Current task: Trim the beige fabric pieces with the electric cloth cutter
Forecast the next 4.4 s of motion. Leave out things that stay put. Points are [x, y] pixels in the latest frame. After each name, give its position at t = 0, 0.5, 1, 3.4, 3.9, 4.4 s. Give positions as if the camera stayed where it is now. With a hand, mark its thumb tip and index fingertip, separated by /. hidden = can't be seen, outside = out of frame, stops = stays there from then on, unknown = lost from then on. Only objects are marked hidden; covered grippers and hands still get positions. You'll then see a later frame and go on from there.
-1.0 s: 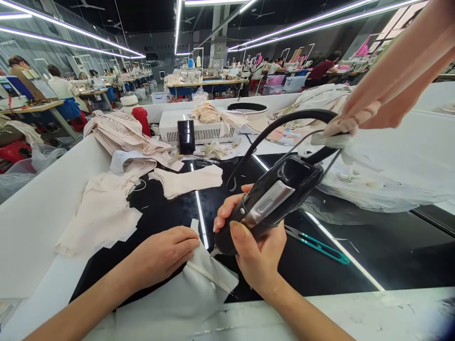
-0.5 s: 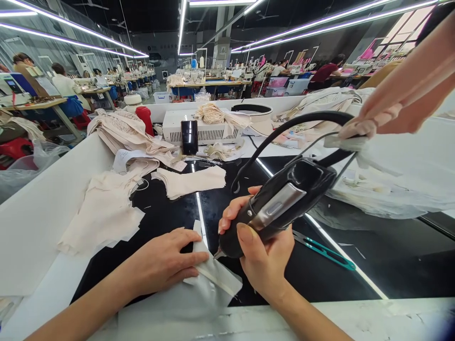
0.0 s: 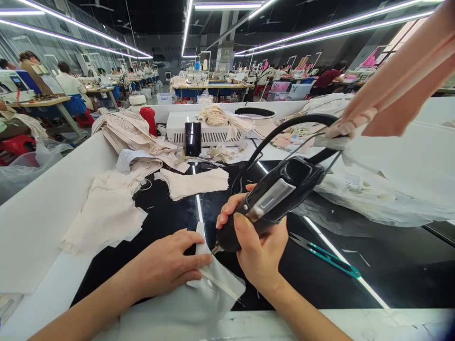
black electric cloth cutter: [270, 201] [259, 194] [258, 191] [324, 173] stops
teal thread snips: [327, 257] [327, 257] [327, 257] outside outside outside
beige fabric piece: [193, 299] [194, 298] [189, 299] hidden [231, 324] outside
right hand: [233, 210]/[247, 199] [226, 202]/[241, 191] [230, 200]/[245, 189] [308, 328]/[279, 290] [318, 332]/[276, 297] outside/[269, 308]

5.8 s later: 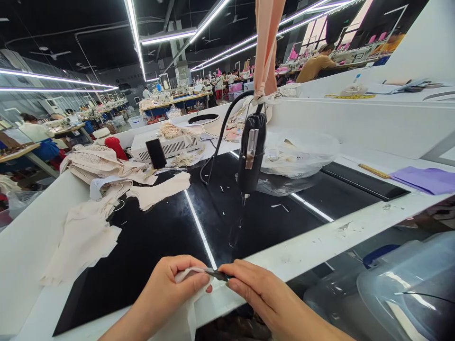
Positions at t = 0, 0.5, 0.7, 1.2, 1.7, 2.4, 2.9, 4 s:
teal thread snips: [223, 276] [223, 276] [221, 278] [220, 278] [220, 280] [219, 281] [219, 284] [232, 299]
beige fabric piece: [185, 309] [186, 310] [187, 313] [188, 314] [191, 314] [197, 311] [199, 313] [213, 317]
left hand: [209, 276]/[210, 284] [209, 275]/[210, 283] [212, 277]/[212, 287] [212, 280]/[214, 289] [215, 284]/[218, 291] [218, 288]/[220, 294] [218, 291]/[222, 298] [229, 312]/[234, 326]
right hand: [230, 272]/[214, 271] [224, 278]/[216, 274] [218, 276]/[213, 274] [224, 273]/[219, 291] [222, 278]/[221, 297] [220, 280]/[215, 294] [222, 282]/[218, 298] [235, 298]/[228, 319]

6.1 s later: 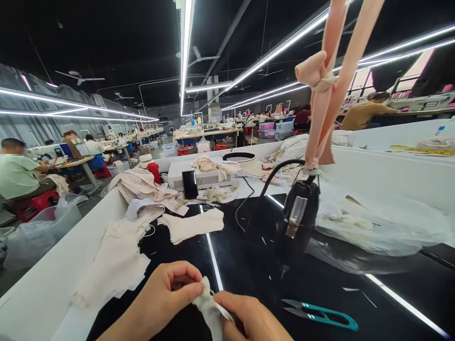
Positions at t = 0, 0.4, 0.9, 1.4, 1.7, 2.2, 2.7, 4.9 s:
beige fabric piece: [209, 309] [190, 227] [192, 225] [195, 225] [201, 224] [199, 225] [198, 225] [189, 227]
left hand: [203, 285]/[203, 288] [173, 219]/[170, 223] [175, 232]/[178, 235] [169, 232]/[178, 231] [183, 226]/[188, 223] [184, 233]/[186, 224] [184, 234]/[186, 223] [119, 279]/[120, 287]
right hand: [225, 314]/[216, 326] [221, 236]/[212, 243] [210, 221]/[206, 215] [214, 219]/[213, 210] [219, 216]/[221, 211] [216, 221]/[221, 220] [214, 217]/[217, 215] unknown

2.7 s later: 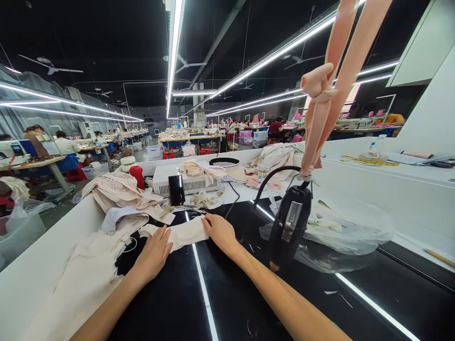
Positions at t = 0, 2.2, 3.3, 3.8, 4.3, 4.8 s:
beige fabric piece: [185, 233] [176, 239] stops
beige fabric piece: hidden [78, 287] outside outside outside outside
left hand: [169, 243]/[171, 231] [87, 313]/[89, 323] outside unknown

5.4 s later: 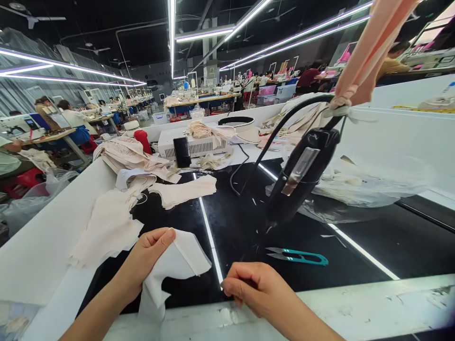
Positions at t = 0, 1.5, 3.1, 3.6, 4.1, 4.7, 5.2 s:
black electric cloth cutter: [301, 175] [301, 175] [301, 175] [301, 175] [301, 175] [264, 172] [228, 177]
beige fabric piece: [174, 265] [184, 265] [193, 239] [180, 252] [163, 262] [174, 269] [170, 271]
left hand: [175, 228]/[172, 252] [187, 228]/[184, 251] unknown
right hand: [219, 280]/[224, 293] [219, 269]/[222, 281] [206, 218]/[198, 215] [198, 286]/[191, 269] [299, 234]/[288, 228] [254, 186]/[254, 173] [223, 192]/[226, 178]

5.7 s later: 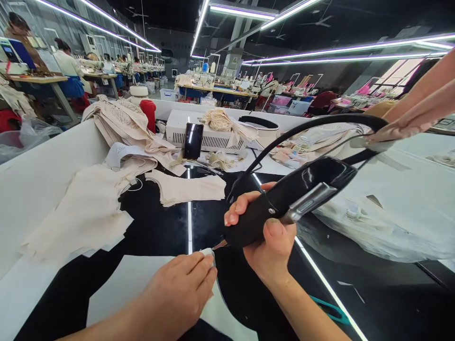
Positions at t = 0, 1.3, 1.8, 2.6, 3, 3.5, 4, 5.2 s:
black electric cloth cutter: [288, 201] [289, 204] [282, 205] [283, 205] [293, 204] [286, 207] [280, 206] [272, 209]
left hand: [213, 285]/[217, 270] [212, 287]/[215, 269] [210, 284]/[215, 269] [208, 283]/[212, 271] [206, 283]/[212, 270] stops
right hand: [267, 214]/[262, 189] [269, 217]/[263, 190] [261, 219]/[258, 192] [255, 219]/[255, 195] [262, 216]/[260, 192] [251, 220]/[253, 198] [246, 214]/[249, 200] [242, 222]/[244, 199]

